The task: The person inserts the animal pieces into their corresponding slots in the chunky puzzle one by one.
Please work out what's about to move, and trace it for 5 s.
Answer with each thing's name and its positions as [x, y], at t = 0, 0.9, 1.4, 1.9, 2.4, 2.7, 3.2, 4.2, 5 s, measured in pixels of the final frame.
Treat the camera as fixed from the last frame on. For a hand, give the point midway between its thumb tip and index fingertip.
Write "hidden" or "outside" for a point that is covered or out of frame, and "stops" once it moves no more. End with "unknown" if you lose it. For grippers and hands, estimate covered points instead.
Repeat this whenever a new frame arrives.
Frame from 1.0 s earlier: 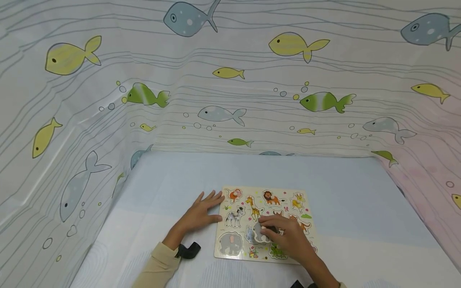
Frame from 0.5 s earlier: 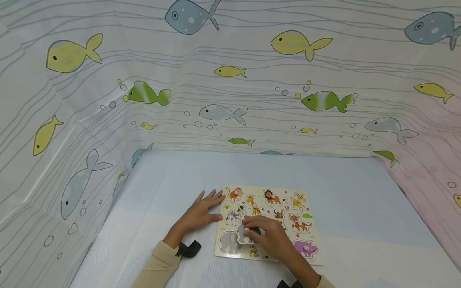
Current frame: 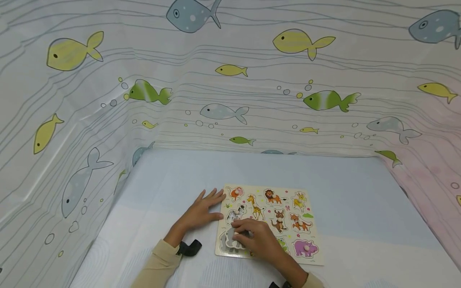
right hand: [228, 237] [222, 240] stops

